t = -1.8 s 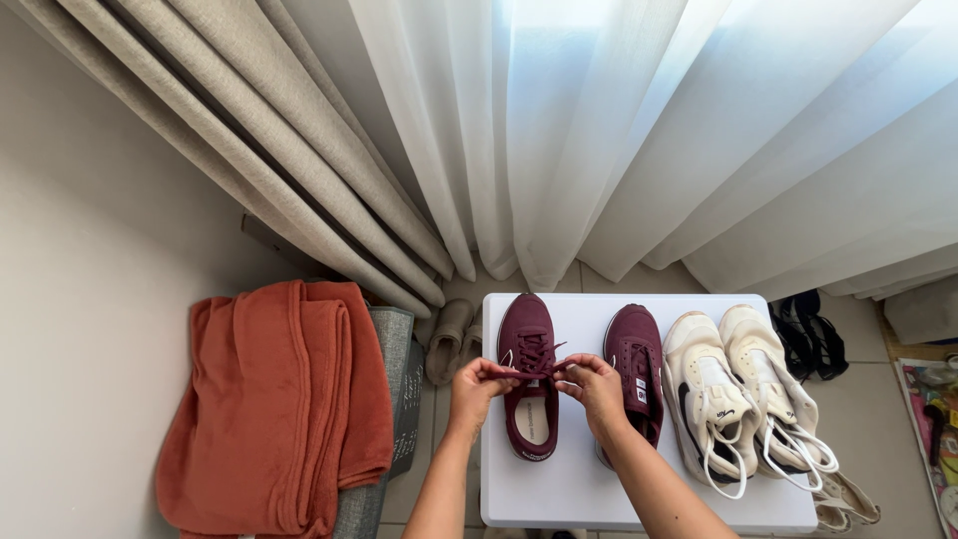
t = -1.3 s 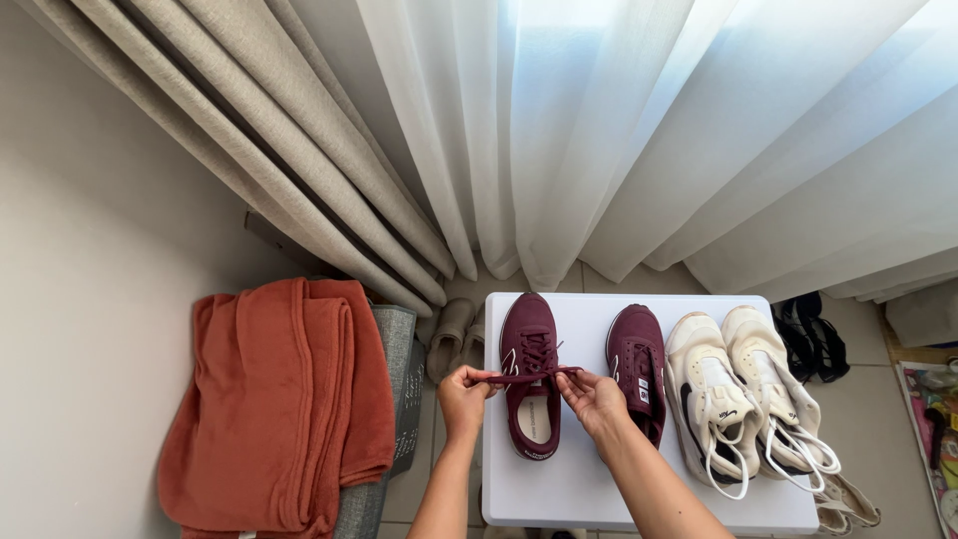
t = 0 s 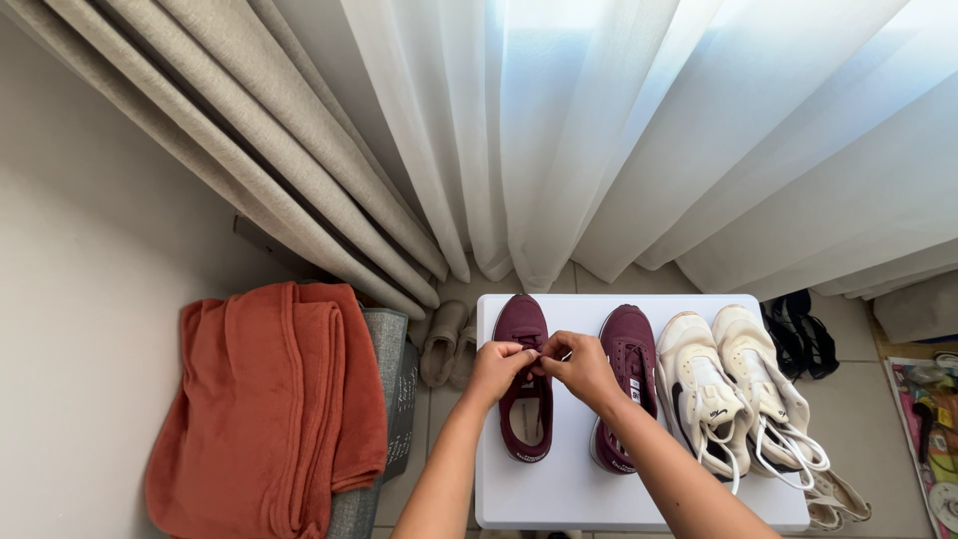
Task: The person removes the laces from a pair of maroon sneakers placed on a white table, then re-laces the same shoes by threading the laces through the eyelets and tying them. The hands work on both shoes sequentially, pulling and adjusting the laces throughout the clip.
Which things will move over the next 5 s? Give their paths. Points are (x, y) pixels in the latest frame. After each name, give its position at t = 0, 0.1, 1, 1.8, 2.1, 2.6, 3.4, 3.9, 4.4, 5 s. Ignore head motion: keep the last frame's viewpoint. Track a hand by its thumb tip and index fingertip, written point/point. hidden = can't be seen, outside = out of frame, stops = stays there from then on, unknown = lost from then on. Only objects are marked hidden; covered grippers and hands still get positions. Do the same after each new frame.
maroon sneaker: (627, 380) (627, 380) (627, 380) (627, 380) (627, 380) (627, 380) (627, 380) (627, 380) (627, 380) (621, 404)
maroon shoelace: hidden hidden hidden (607, 419) (654, 431) (718, 385) (736, 426) (794, 373) (955, 296) (773, 423)
maroon shoelace: (533, 356) (534, 360) (523, 377) stops
left hand: (532, 353)/(536, 364) (535, 357)/(534, 360) (523, 388)/(511, 380) (593, 425)/(578, 400) (656, 440)/(653, 409) (640, 402)/(639, 388) (725, 411)/(722, 400) (637, 399)/(640, 391) (703, 371)/(702, 377) (615, 459)/(610, 441)
right hand: (545, 363)/(544, 362) (545, 370)/(543, 371) (560, 335)/(559, 332) (623, 426)/(632, 407) (652, 435)/(653, 432) (815, 389)/(794, 372) (758, 426)/(770, 362) (935, 346)/(912, 365) outside (759, 358)/(758, 403)

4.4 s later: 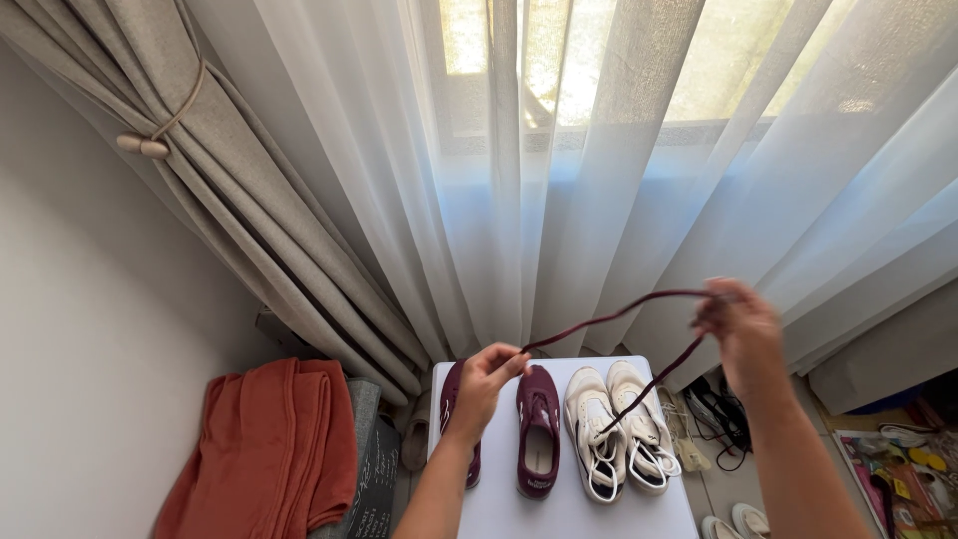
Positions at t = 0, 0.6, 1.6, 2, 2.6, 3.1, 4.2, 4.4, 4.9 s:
maroon shoelace: (644, 298) (579, 394) (589, 366) (618, 399) (604, 350) (667, 336) (552, 400) (557, 381) (556, 377)
left hand: (520, 356)/(525, 362) (530, 466)/(529, 453) (539, 473)/(545, 477) (530, 411)/(525, 397) (481, 373)/(486, 373) (416, 392)/(423, 389) (523, 348)/(541, 364) (513, 369)/(535, 383) (540, 389)/(553, 397)
right hand: (714, 291)/(699, 296) (565, 351)/(572, 383) (581, 324)/(584, 356) (581, 349)/(603, 380) (623, 347)/(641, 373) (717, 324)/(714, 350) (536, 396)/(524, 405) (564, 368)/(547, 370) (578, 356)/(566, 360)

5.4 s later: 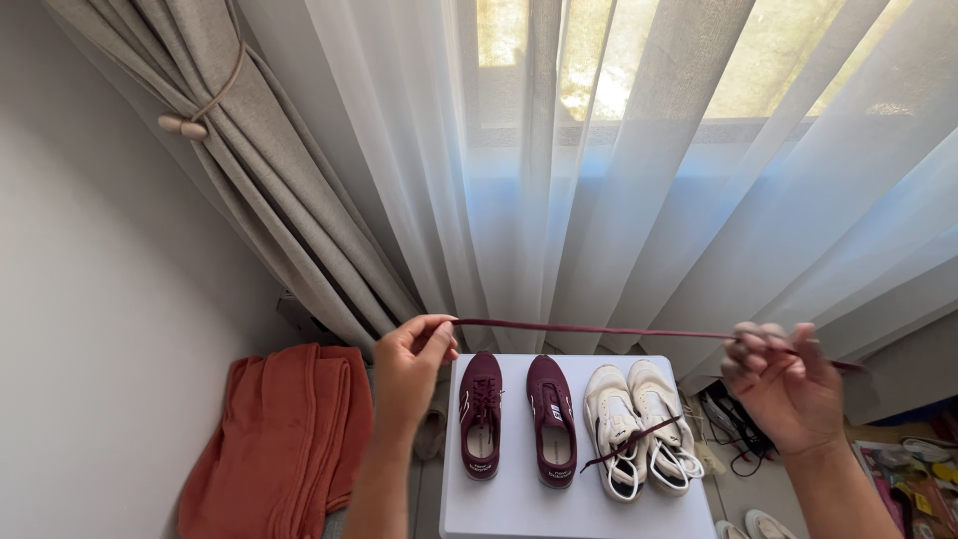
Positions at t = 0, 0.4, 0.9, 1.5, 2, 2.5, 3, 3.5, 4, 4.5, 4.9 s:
maroon shoelace: (674, 332) (589, 400) (592, 388) (579, 389) (580, 382) (598, 441) (603, 450) (603, 452) (602, 450) (593, 449) (595, 441)
left hand: (449, 328)/(460, 324) (531, 352)/(532, 353) (541, 338)/(539, 342) (547, 387)/(549, 381) (538, 378)/(518, 367) (534, 375)/(520, 366) stops
right hand: (794, 324)/(750, 336) (579, 371)/(572, 367) (549, 347)/(552, 350) (552, 353)/(552, 354) (541, 350)/(540, 347) (528, 355)/(529, 357) (524, 363)/(523, 364) (523, 371)/(524, 364) (526, 366)/(525, 365) (529, 365)/(530, 365) (516, 357)/(518, 346)

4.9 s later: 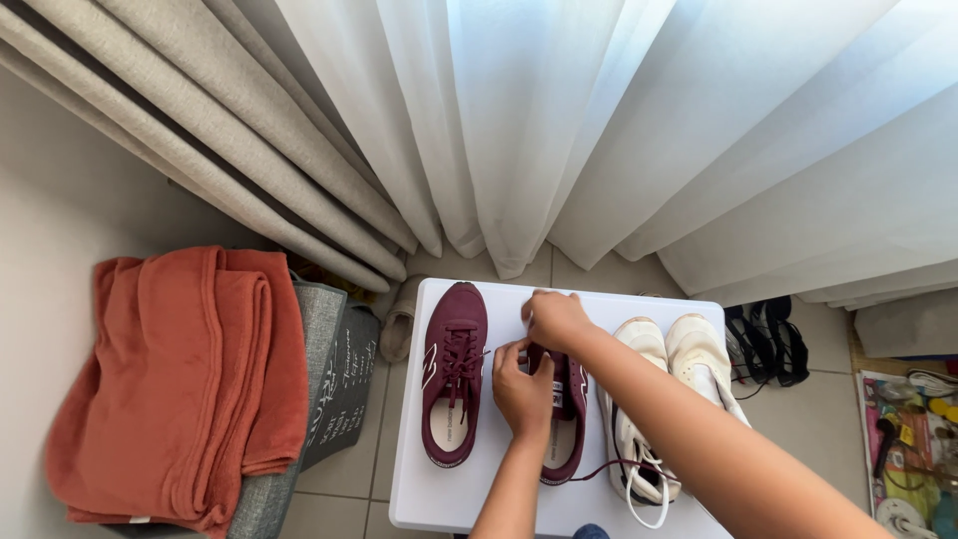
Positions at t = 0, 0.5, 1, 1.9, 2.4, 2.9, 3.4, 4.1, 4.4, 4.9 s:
maroon shoelace: (626, 461) (690, 421) (686, 418) (681, 411) (651, 404) (820, 530) outside (537, 357) (544, 354) (560, 341)
left hand: (547, 357)/(532, 344) (555, 361)/(543, 342) (552, 366)/(541, 341) (547, 362)/(541, 343) (547, 363)/(541, 344) (534, 367)/(531, 348) (517, 364)/(517, 354) (444, 400)/(452, 383) (516, 354)/(524, 339) (538, 345)/(543, 339)
right hand: (527, 329)/(530, 313) (558, 357)/(559, 349) (552, 356)/(557, 349) (587, 433)/(591, 434) (703, 473)/(713, 473) outside outside/(934, 444) (560, 352)/(568, 334) (556, 348)/(564, 341) (585, 335)/(579, 337)

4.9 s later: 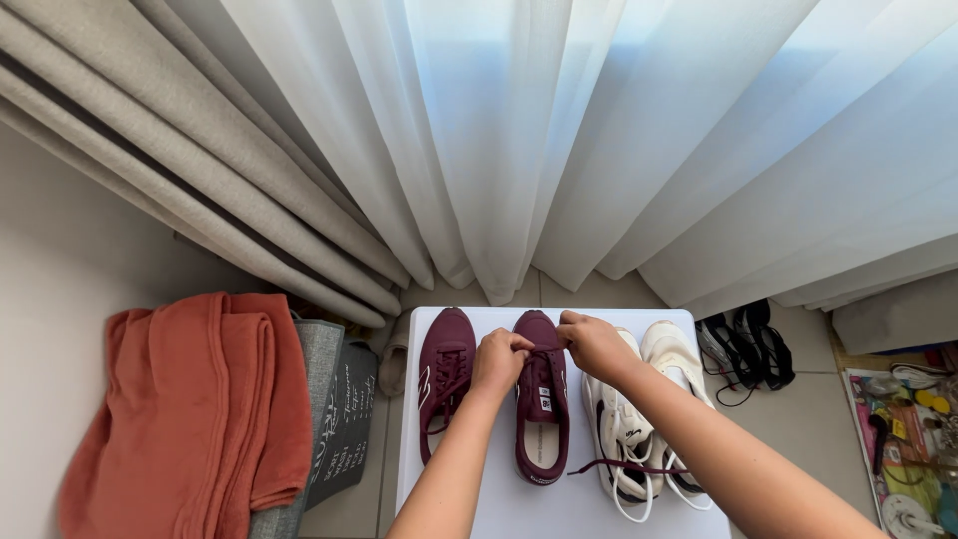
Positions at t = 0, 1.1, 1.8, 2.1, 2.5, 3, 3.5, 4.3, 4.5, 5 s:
maroon shoelace: (548, 349) (607, 356) (629, 323) (674, 306) (718, 300) (734, 268) (879, 257) (603, 357) (608, 359) (609, 352)
left hand: (528, 355)/(532, 349) (564, 349)/(562, 338) (534, 355)/(539, 350) (562, 355)/(566, 361) (825, 227)/(807, 252) (887, 170)/(852, 191) (931, 216)/(888, 221) (567, 387)/(553, 370) (555, 383)/(557, 368) (558, 377)/(564, 365)
right hand: (570, 341)/(565, 343) (576, 346)/(585, 365) (794, 267)/(780, 293) (912, 212)/(885, 252) (873, 213)/(857, 267) (874, 203)/(873, 195) (851, 269)/(844, 263) (676, 327)/(664, 323) (577, 378)/(576, 381) (576, 354)/(578, 358)

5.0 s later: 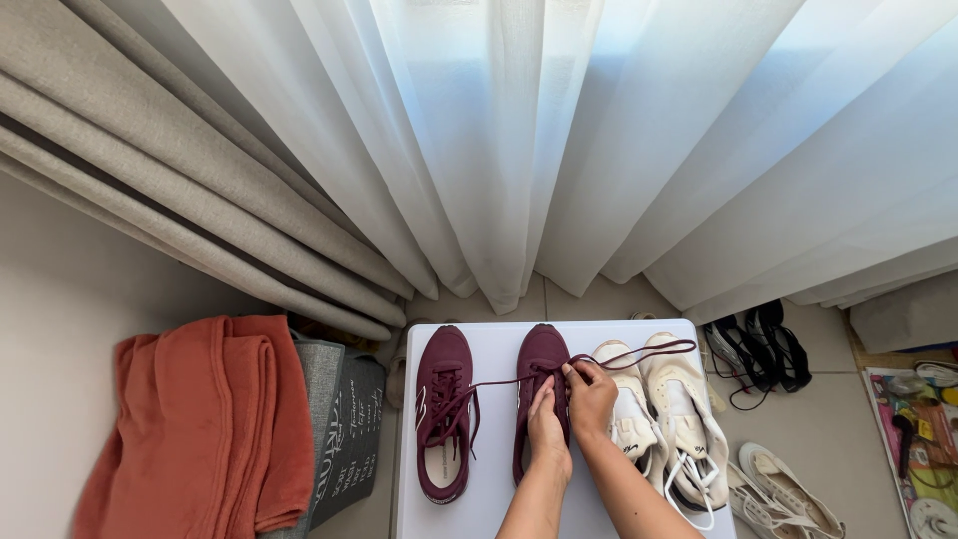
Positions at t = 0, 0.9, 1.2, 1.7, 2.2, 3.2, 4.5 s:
maroon sneaker: (539, 401) (538, 396) (533, 393) (530, 393) (531, 401) (527, 421) (536, 422)
maroon shoelace: (599, 362) (602, 350) (603, 346) (601, 344) (593, 353) (539, 386) (527, 458)
left hand: (547, 389)/(554, 375) (544, 378)/(554, 366) (541, 374)/(553, 369) (541, 372)/(557, 362) (541, 376)/(557, 371) (543, 451)/(557, 453) (538, 399)/(536, 361)
right hand: (565, 365)/(568, 369) (555, 365)/(560, 367) (551, 364)/(557, 361) (545, 367)/(558, 367) (548, 384)/(559, 378) (543, 407)/(538, 391) outside

